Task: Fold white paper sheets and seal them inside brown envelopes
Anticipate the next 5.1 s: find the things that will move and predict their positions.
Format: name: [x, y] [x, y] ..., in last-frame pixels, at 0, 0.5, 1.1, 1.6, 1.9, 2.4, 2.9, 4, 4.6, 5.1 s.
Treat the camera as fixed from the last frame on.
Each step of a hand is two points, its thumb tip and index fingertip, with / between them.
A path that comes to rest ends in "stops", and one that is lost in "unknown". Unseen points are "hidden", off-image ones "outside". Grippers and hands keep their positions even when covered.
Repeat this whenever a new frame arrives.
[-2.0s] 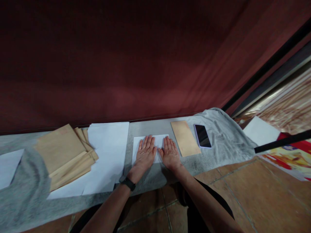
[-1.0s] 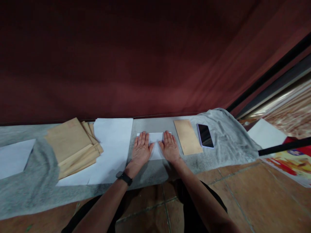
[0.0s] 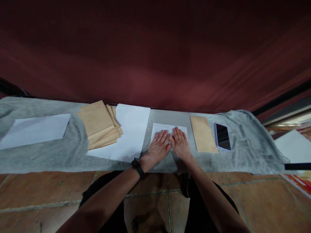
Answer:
left hand: [169, 146]/[170, 135] [166, 143]/[165, 132] [166, 144]/[166, 133] [171, 152]/[171, 140] [172, 153]/[171, 141] [169, 150]/[171, 139] [167, 137]/[168, 128] [160, 138]/[157, 127] [167, 150]/[170, 138] [163, 148]/[162, 136]
right hand: [171, 139]/[174, 130] [174, 140]/[179, 130] [176, 144]/[178, 134] [175, 148]/[178, 137] [176, 147]/[182, 136] [172, 141]/[172, 133] [171, 135]/[170, 128] [177, 136]/[185, 128] [170, 146]/[172, 136] [175, 145]/[180, 135]

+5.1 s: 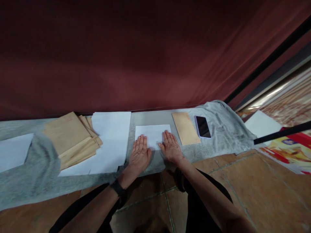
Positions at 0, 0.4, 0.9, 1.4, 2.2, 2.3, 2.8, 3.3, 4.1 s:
left hand: [149, 150]/[146, 138] [155, 155]/[154, 144] [159, 162]/[157, 150] [160, 162]/[159, 149] [147, 152]/[146, 142] [145, 152]/[145, 143] [144, 148]/[150, 142] [147, 139]/[146, 132] [141, 133]/[139, 121]
right hand: [160, 144]/[164, 133] [160, 144]/[161, 136] [153, 144]/[151, 137] [154, 133]/[155, 125] [164, 138]/[169, 129] [165, 139]/[170, 130] [151, 148]/[148, 141] [165, 133]/[163, 130] [170, 142]/[165, 157]

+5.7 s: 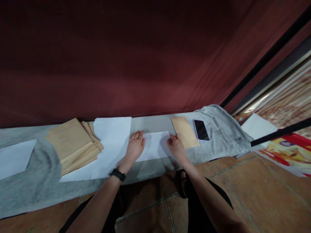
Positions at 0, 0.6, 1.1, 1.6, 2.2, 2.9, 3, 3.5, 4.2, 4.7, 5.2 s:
folded white paper sheet: [153, 146] [151, 148] [151, 141] [151, 141] [152, 138] stops
left hand: [144, 140]/[143, 132] [142, 141]/[140, 143] unknown
right hand: [168, 142]/[168, 137] [168, 134]/[166, 132] [166, 150]/[155, 142] [165, 150]/[157, 143] [163, 144]/[159, 142] [164, 143]/[163, 142] [164, 142]/[164, 140] [164, 142]/[165, 135] [165, 143]/[165, 137] [153, 142]/[153, 135] [157, 140]/[160, 131]

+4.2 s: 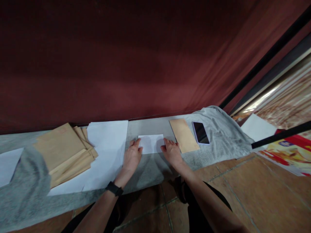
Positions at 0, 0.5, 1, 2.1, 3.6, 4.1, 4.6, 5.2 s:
folded white paper sheet: [151, 144] [150, 144] [152, 144] [151, 144] [153, 139] [146, 138] [152, 147] [152, 146]
left hand: [139, 148]/[140, 140] [152, 152]/[154, 141] [150, 147]/[144, 138] [161, 146]/[160, 138] [161, 151]/[155, 137] [143, 138]/[145, 134] [143, 150]/[141, 139] [145, 149]/[143, 143]
right hand: [163, 147]/[163, 141] [151, 147]/[151, 140] [156, 145]/[158, 135] [159, 160]/[156, 150] [160, 136]/[160, 136] [159, 140]/[157, 142] [165, 142]/[163, 140] [149, 153]/[148, 143]

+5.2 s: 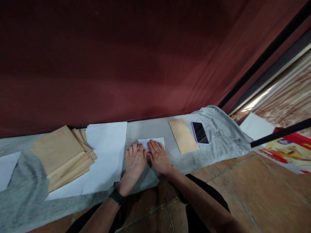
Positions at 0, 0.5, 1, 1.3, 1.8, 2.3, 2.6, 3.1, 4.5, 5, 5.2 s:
left hand: [144, 151]/[142, 145] [154, 151]/[148, 141] [148, 152]/[141, 142] [150, 156]/[147, 145] [151, 162]/[149, 149] [149, 157]/[145, 146] [152, 155]/[152, 144] [151, 152]/[146, 141] [143, 146]/[139, 134] [146, 149]/[146, 140] [155, 156]/[156, 143]
right hand: [148, 154]/[148, 144] [156, 151]/[156, 140] [162, 149]/[163, 139] [162, 150]/[163, 140] [153, 159]/[155, 147] [158, 154]/[161, 144] [154, 152]/[154, 144] [159, 149]/[160, 139] [163, 142]/[163, 142] [163, 143]/[164, 135] [153, 148]/[151, 140]

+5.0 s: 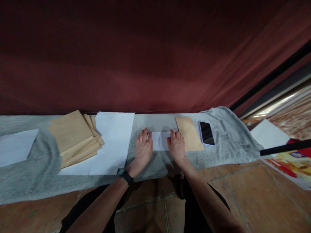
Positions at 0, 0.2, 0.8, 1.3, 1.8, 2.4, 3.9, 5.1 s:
left hand: [151, 142]/[152, 134] [159, 150]/[161, 137] [154, 146]/[150, 135] [154, 146]/[147, 135] [162, 159]/[162, 147] [162, 159]/[163, 145] [152, 142]/[146, 132] [148, 144]/[144, 134]
right hand: [168, 138]/[170, 131] [158, 141]/[156, 134] [157, 146]/[162, 136] [162, 147]/[167, 136] [162, 147]/[167, 136] [156, 143]/[156, 135] [163, 145]/[169, 135] [163, 147]/[169, 136]

